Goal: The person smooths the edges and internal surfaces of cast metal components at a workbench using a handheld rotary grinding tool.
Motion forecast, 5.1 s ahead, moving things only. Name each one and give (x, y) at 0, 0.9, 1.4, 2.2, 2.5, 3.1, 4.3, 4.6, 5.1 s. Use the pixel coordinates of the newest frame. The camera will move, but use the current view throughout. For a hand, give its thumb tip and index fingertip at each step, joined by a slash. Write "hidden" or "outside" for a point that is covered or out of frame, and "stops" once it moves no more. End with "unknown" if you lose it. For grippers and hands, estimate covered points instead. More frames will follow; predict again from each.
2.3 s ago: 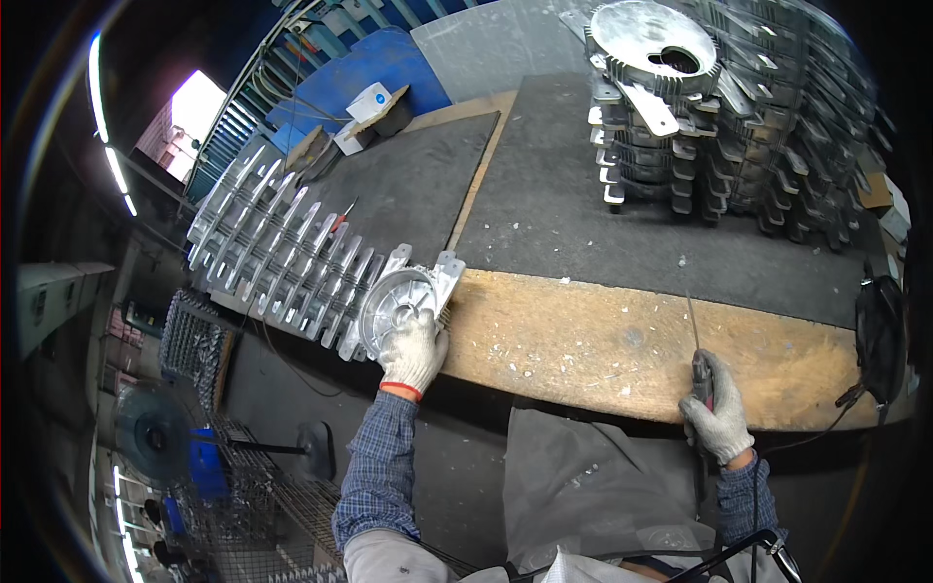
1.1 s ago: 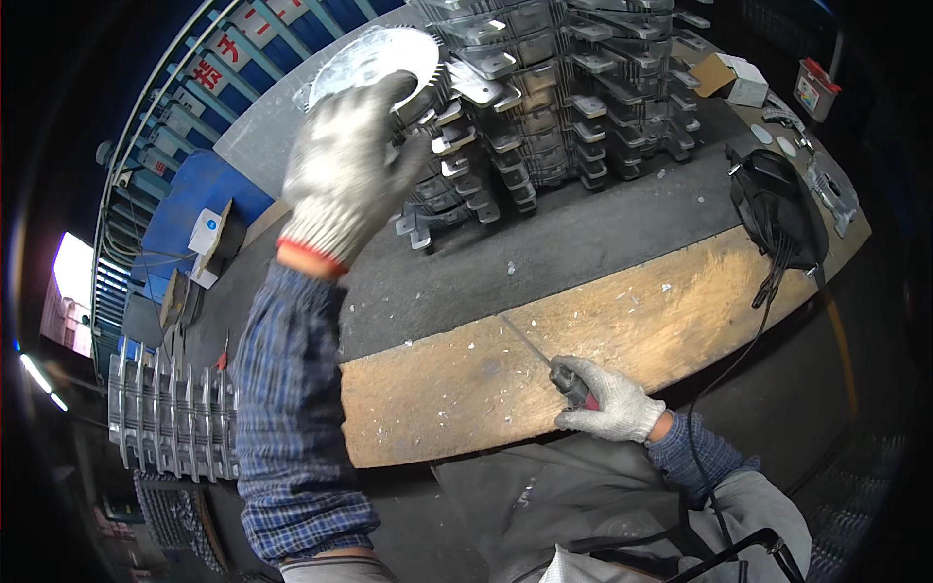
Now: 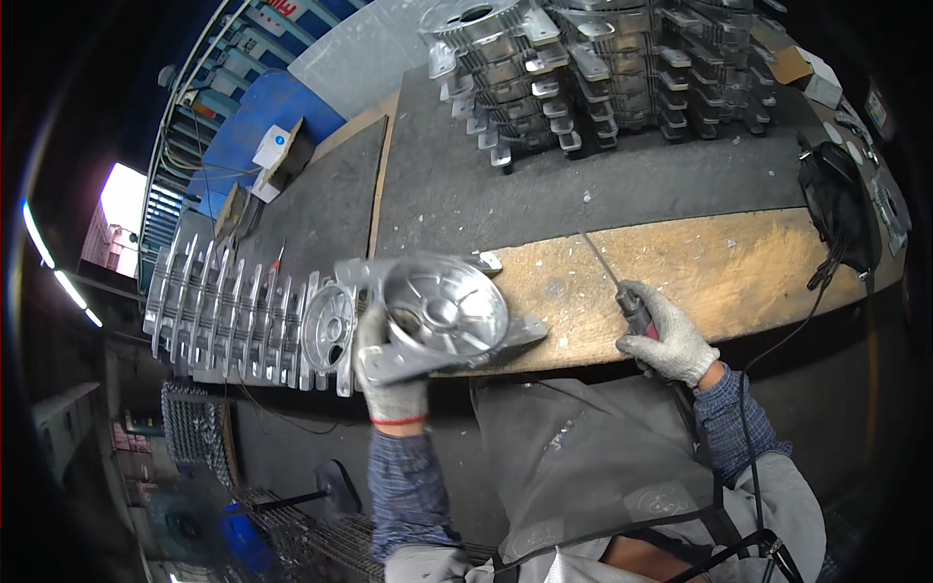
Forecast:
handheld power filing tool: (633, 308) (726, 305) (714, 326) (704, 406) (645, 378) (584, 340) (592, 326) stops
round cast metal housing with four tabs: (442, 310) (588, 287) (588, 288) (566, 337) (553, 346) (553, 360) (564, 358) stops
left hand: (396, 315)/(392, 297) (657, 415)/(664, 390) (520, 293)/(546, 277) (552, 406)/(550, 386) (530, 416)/(527, 395) (517, 422)/(525, 406) (541, 428)/(546, 412) stops
right hand: (622, 346)/(626, 293) (706, 320)/(726, 284) (694, 345)/(718, 314) (690, 434)/(705, 376) (633, 404)/(642, 355) (626, 390)/(626, 344) (627, 383)/(634, 354) (627, 386)/(637, 357) (627, 385)/(641, 358)

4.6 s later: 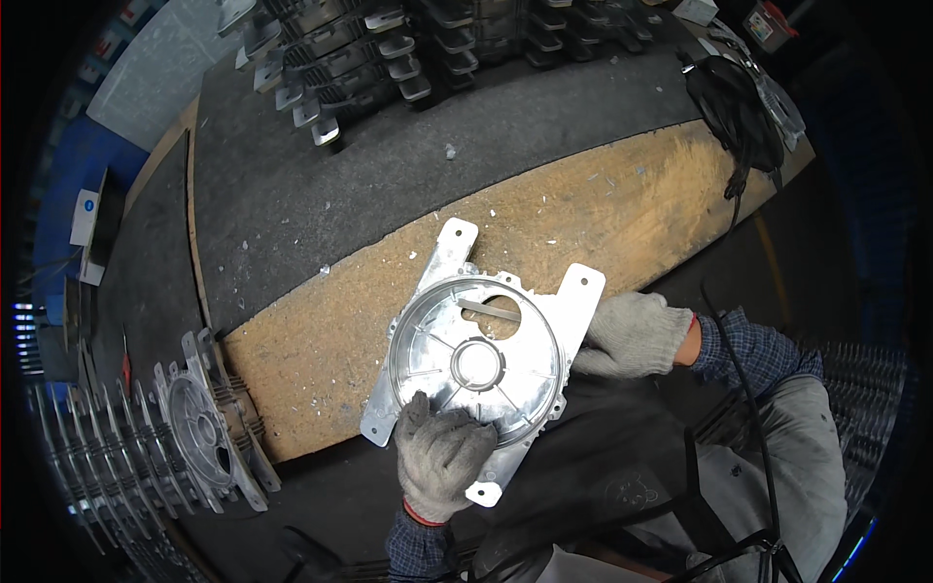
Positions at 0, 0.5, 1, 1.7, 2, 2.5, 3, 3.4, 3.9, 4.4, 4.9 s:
handheld power filing tool: (497, 313) (499, 311) (499, 310) (492, 309) (590, 336) (579, 341) (534, 441) (514, 495) (526, 491) (524, 485) (521, 470)
round cast metal housing with four tabs: (477, 361) (479, 360) (478, 360) (471, 358) (472, 359) (408, 550) (427, 468) (433, 458) stops
left hand: (495, 455)/(492, 436) (495, 455)/(494, 435) (495, 454)/(493, 435) (498, 447)/(488, 435) (498, 441)/(486, 434) outside/(397, 582) (454, 509)/(430, 509) (465, 505)/(438, 504) (469, 506)/(443, 507) (468, 506)/(439, 503) (468, 509)/(433, 504)
right hand: (570, 366)/(562, 326) (570, 365)/(568, 326) (568, 365)/(564, 321) (564, 359)/(558, 324) (594, 378)/(582, 316) (580, 385)/(564, 312) (558, 469)/(506, 412) (549, 509)/(485, 483) (557, 502)/(490, 477) (550, 488)/(494, 473) (549, 478)/(496, 467)

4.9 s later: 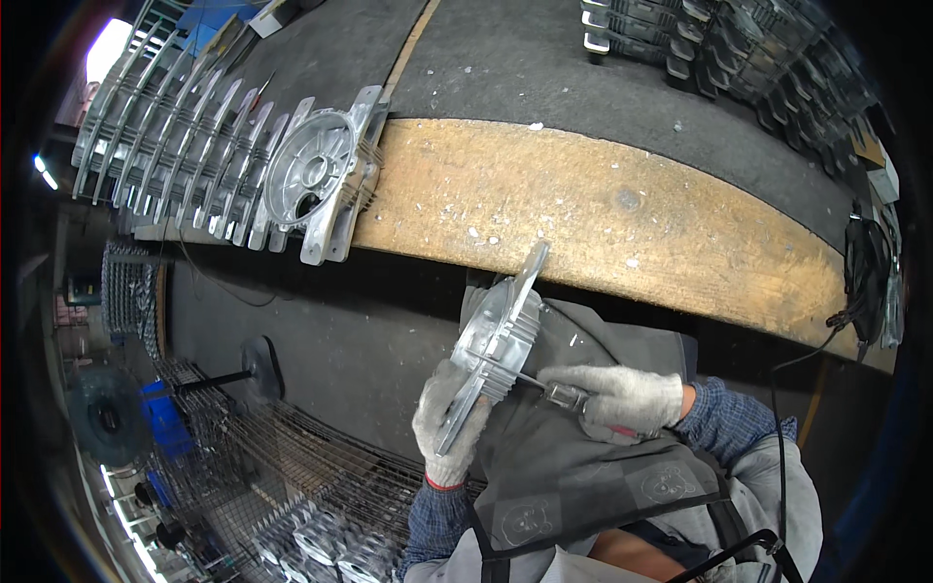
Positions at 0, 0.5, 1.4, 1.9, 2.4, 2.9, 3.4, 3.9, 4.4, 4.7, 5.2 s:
handheld power filing tool: (567, 396) (565, 372) (577, 378) (564, 374) (586, 354) (557, 331) (625, 272) (593, 288) (585, 290) (623, 290) (582, 412)
round cast metal housing with four tabs: (496, 341) (491, 344) (488, 347) (490, 347) (489, 345) (488, 340) (449, 400) (486, 326) (491, 367) (491, 336) (498, 344)
left hand: (488, 403)/(463, 376) (480, 406)/(459, 381) (477, 411)/(456, 388) (477, 411)/(458, 385) (480, 407)/(459, 384) (481, 401)/(457, 376) (410, 446)/(403, 410) (434, 330)/(435, 308) (468, 397)/(458, 341) (505, 392)/(475, 376) (508, 390)/(474, 383)
right hand: (586, 418)/(545, 381) (576, 394)/(546, 342) (601, 393)/(559, 365) (583, 388)/(544, 358) (587, 374)/(560, 309) (573, 378)/(552, 313) (612, 319)/(604, 268) (568, 353)/(577, 253) (567, 355)/(550, 256) (591, 355)/(602, 240) (602, 447)/(575, 394)

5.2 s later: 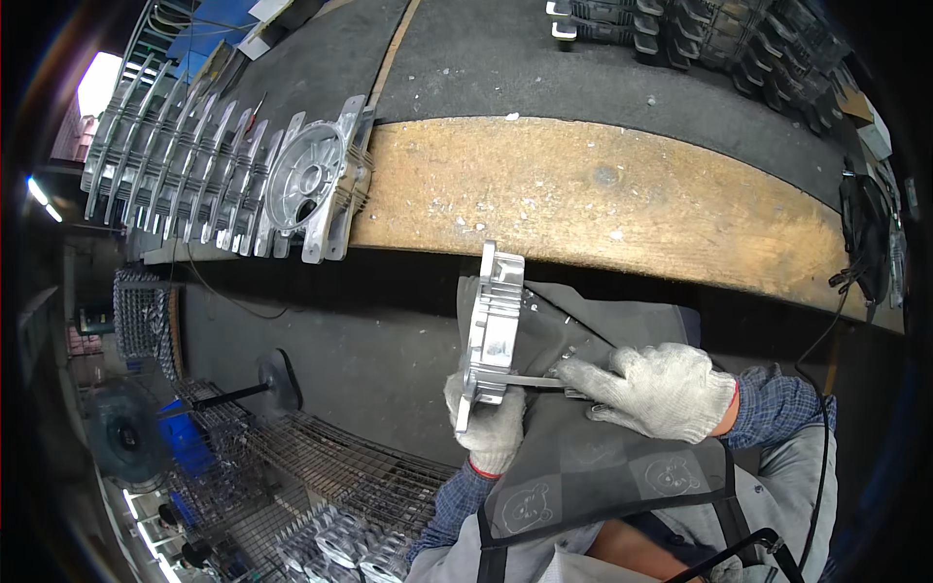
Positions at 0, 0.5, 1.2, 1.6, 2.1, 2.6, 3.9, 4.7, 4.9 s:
handheld power filing tool: (577, 386) (553, 398) (577, 397) (566, 400) (575, 396) (572, 392) (564, 362) (589, 353) (586, 353)
left hand: (509, 374)/(474, 369) (518, 383)/(487, 374) (515, 381)/(488, 379) (510, 381)/(488, 361) (525, 382)/(487, 372) (519, 386)/(483, 373) (501, 387)/(469, 369) (484, 386)/(456, 364) (485, 389)/(455, 367)
right hand: (601, 422)/(568, 368) (571, 426)/(530, 386) (586, 435)/(549, 379) (572, 436)/(545, 373) (581, 437)/(553, 380) (580, 430)/(553, 374) (572, 397)/(535, 343) (593, 395)/(571, 326) (592, 395)/(564, 324)

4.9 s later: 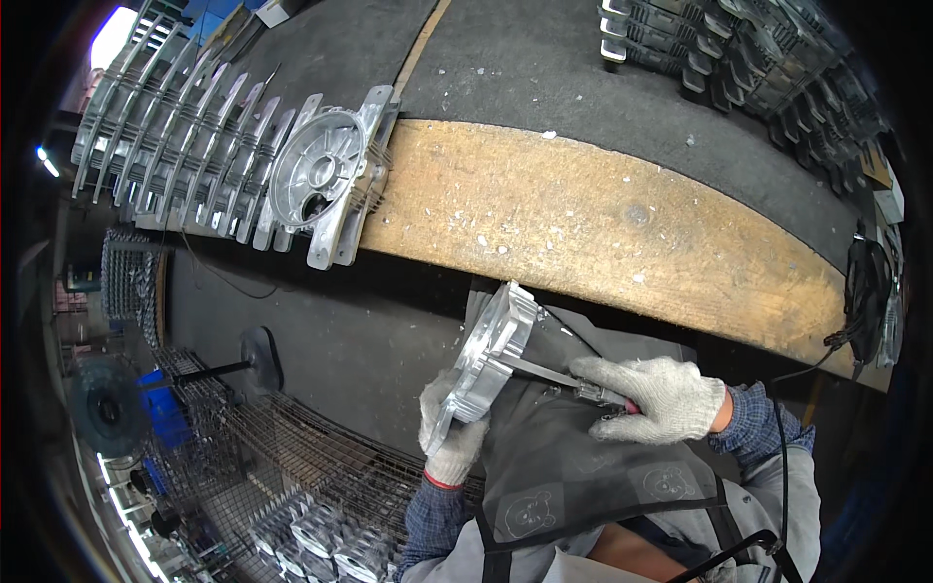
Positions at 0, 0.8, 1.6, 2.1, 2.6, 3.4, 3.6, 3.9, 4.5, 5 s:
handheld power filing tool: (598, 394) (585, 392) (575, 384) (566, 381) (583, 379) (617, 301) (570, 301) (527, 300) (594, 389) (555, 463)
round cast metal housing with four tabs: (487, 356) (492, 358) (497, 355) (495, 356) (498, 354) (479, 383) (472, 366) (468, 378) (535, 355) (535, 357)
left hand: (483, 404)/(455, 381) (491, 398)/(454, 382) (492, 404)/(462, 385) (492, 400)/(457, 383) (492, 402)/(458, 381) (469, 413)/(448, 389) (449, 392)/(442, 375) (460, 411)/(402, 384) (526, 405)/(496, 378) (534, 406)/(501, 382)
right hand: (599, 436)/(579, 361) (596, 427)/(569, 367) (599, 402)/(560, 367) (587, 399)/(548, 367) (600, 396)/(567, 359) (603, 343)/(595, 277) (554, 351)/(545, 278) (522, 345)/(519, 268) (599, 441)/(605, 353) (581, 496)/(540, 434)

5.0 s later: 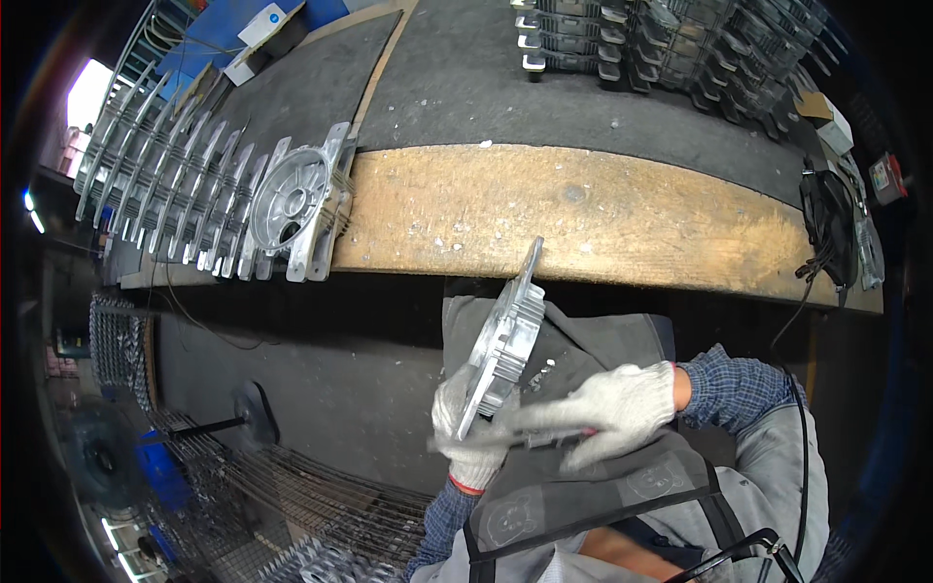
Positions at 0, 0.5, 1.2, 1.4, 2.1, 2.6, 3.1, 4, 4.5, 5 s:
handheld power filing tool: (539, 434) (564, 388) (576, 370) (575, 361) (577, 357) (575, 349) (597, 294) (586, 219) (519, 257) (583, 379)
round cast metal housing with four tabs: (504, 343) (503, 345) (499, 348) (497, 353) (490, 367) (491, 363) (496, 356) (466, 335) (471, 352) (509, 348)
left hand: (513, 393)/(475, 371) (511, 393)/(472, 373) (500, 401)/(466, 376) (503, 406)/(466, 383) (494, 418)/(455, 394) (493, 415)/(455, 391) (498, 406)/(456, 386) (457, 380)/(433, 349) (483, 391)/(445, 348) (512, 389)/(482, 383)
right hand: (573, 463)/(520, 410) (580, 409)/(542, 364) (591, 390)/(553, 354) (592, 380)/(555, 348) (590, 375)/(546, 345) (587, 364)/(549, 346) (594, 331)/(586, 269) (547, 277)/(551, 214) (506, 313)/(499, 247) (587, 423)/(571, 339)

